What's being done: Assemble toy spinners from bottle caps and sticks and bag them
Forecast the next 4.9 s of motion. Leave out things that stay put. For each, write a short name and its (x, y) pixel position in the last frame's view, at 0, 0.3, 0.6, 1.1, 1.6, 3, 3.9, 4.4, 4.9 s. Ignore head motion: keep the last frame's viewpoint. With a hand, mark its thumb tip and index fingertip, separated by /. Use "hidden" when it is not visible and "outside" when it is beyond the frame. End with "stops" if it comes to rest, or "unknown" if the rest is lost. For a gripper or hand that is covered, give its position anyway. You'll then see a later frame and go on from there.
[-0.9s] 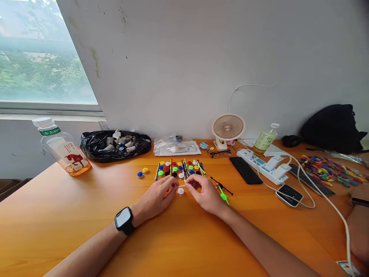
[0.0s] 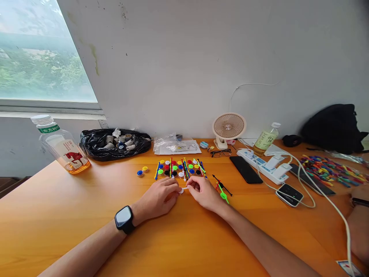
white arrow stick: (183, 189) (184, 189) (181, 190) (192, 216) (183, 200) (181, 192) stops
white round cap: (181, 192) (181, 192) (181, 192) (192, 213) (182, 199) (181, 193) stops
yellow arrow stick: (156, 169) (156, 169) (156, 169) (156, 169) (156, 169) (156, 169) (156, 169) (151, 169) (148, 163)
left hand: (175, 195)/(182, 195) (175, 199)/(181, 195) (179, 201)/(183, 194) (175, 188)/(179, 181) (179, 198)/(182, 188) (180, 195)/(180, 193) (146, 162)/(149, 162) (152, 169)/(152, 168) (152, 163)/(152, 164)
right hand: (188, 186)/(187, 189) (191, 184)/(188, 185) (187, 185)/(184, 179) (183, 189)/(189, 190) (181, 199)/(180, 197) (183, 193)/(181, 189) (192, 176)/(194, 181) (191, 178)/(192, 183) (189, 181)/(192, 187)

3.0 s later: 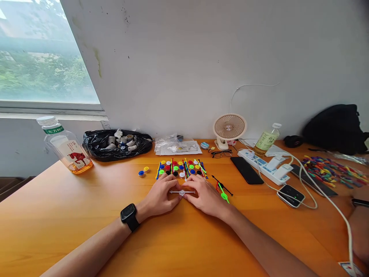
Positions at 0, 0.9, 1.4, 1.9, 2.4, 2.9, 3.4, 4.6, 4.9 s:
white arrow stick: (182, 192) (182, 192) (182, 192) (182, 192) (182, 192) (182, 192) (182, 192) (219, 191) (219, 191)
white round cap: (182, 193) (182, 193) (182, 193) (182, 193) (182, 193) (182, 193) (182, 194) (218, 192) (218, 192)
yellow arrow stick: (157, 169) (157, 169) (153, 169) (149, 163) (150, 162) (151, 160) (151, 159) (177, 203) (183, 192)
yellow round cap: (146, 169) hidden hidden hidden hidden hidden hidden (181, 190) (183, 191)
left hand: (181, 195)/(181, 193) (148, 162)/(151, 162) (153, 170)/(153, 169) (154, 163)/(154, 165) (156, 169)/(160, 168) (155, 169)/(157, 171) (151, 165)/(151, 166) (179, 192)/(183, 189) (182, 190)/(186, 191)
right hand: (184, 193)/(182, 189) (193, 176)/(195, 181) (192, 178)/(193, 183) (190, 181)/(193, 187) (189, 182)/(191, 187) (189, 183)/(190, 189) (185, 194)/(183, 195) (188, 202)/(189, 205) (188, 191)/(188, 194)

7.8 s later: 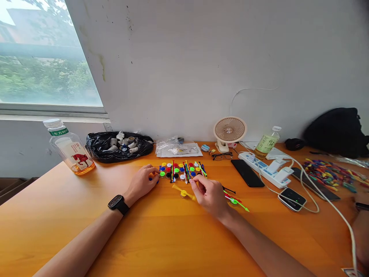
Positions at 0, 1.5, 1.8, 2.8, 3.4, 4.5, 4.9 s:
yellow arrow stick: (184, 192) (184, 192) (182, 192) hidden (220, 191) stops
blue arrow stick: (158, 172) (149, 177) (150, 184) (183, 193) stops
blue round cap: hidden (150, 182) (151, 188) (174, 197) (185, 195) stops
left hand: (158, 175)/(160, 175) (152, 178)/(152, 180) (154, 185)/(154, 186) (184, 199)/(188, 200) (184, 198)/(186, 195) (187, 200)/(186, 202) (182, 197)/(188, 193)
right hand: (191, 181)/(193, 187) (191, 182)/(194, 190) (185, 196)/(181, 193) (202, 183)/(204, 188) (189, 194)/(189, 197) (190, 194)/(191, 198) (190, 187)/(188, 186)

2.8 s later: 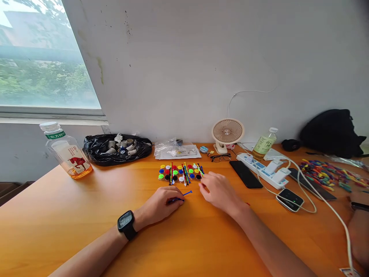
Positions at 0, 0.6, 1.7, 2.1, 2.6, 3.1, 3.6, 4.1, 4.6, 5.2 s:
blue arrow stick: (182, 196) (183, 197) (185, 197) (184, 196) (181, 255) (182, 201) (181, 199) (190, 202) stops
blue round cap: (173, 200) (183, 198) (185, 198) (184, 197) (177, 254) (184, 201) (184, 197) (189, 202) stops
left hand: (183, 202)/(186, 203) (183, 201)/(185, 198) (185, 203)/(185, 205) (181, 200)/(186, 196) (173, 185)/(178, 182) (176, 188)/(178, 192) (180, 195)/(182, 195) (175, 186)/(180, 185) (175, 186)/(179, 185) (173, 184)/(176, 182)
right hand: (201, 185)/(203, 190) (187, 197)/(188, 199) (189, 197)/(190, 201) (189, 189)/(187, 188) (180, 241)/(171, 215) (184, 208)/(182, 203) (186, 200)/(186, 203) (191, 179)/(190, 187) (191, 182)/(192, 186) (200, 163)/(193, 161)

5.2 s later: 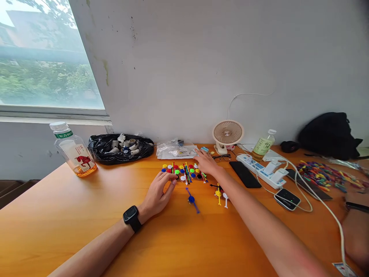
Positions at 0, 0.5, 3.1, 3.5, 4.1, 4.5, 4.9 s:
small clear plastic bag: (187, 150) (187, 150) (196, 135) (195, 140) (182, 169) (185, 163) (183, 166)
left hand: (175, 182)/(178, 181) (176, 184)/(180, 182) outside/(266, 261) (259, 218)/(241, 196) (187, 158)/(183, 162) (176, 149)/(173, 151) (180, 155)/(178, 156)
right hand: (201, 163)/(194, 161) (197, 160)/(190, 157) (195, 141)/(196, 130) (198, 136)/(197, 134) (186, 158)/(184, 150) (192, 143)/(193, 146) (188, 150)/(189, 153)

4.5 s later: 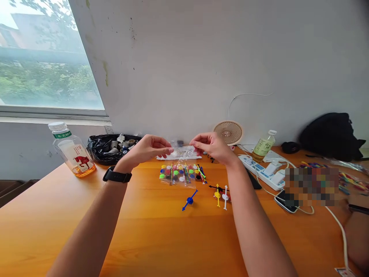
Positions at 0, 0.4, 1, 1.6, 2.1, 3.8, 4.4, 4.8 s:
small clear plastic bag: (181, 163) (178, 166) (177, 156) (164, 155) (172, 158) (182, 166) (173, 163) (179, 154)
left hand: (174, 150)/(171, 151) (178, 155)/(176, 156) (173, 145)/(169, 148) (138, 130)/(165, 150) (173, 159)/(186, 154) (185, 180)/(197, 163) (164, 174)/(175, 158) (166, 166)/(164, 166)
right hand: (190, 144)/(192, 147) (186, 151)/(188, 154) (182, 155)/(181, 138) (185, 152)/(186, 150) (181, 155)/(185, 154) (190, 198)/(180, 183) (192, 177)/(179, 169) (189, 157)/(187, 158)

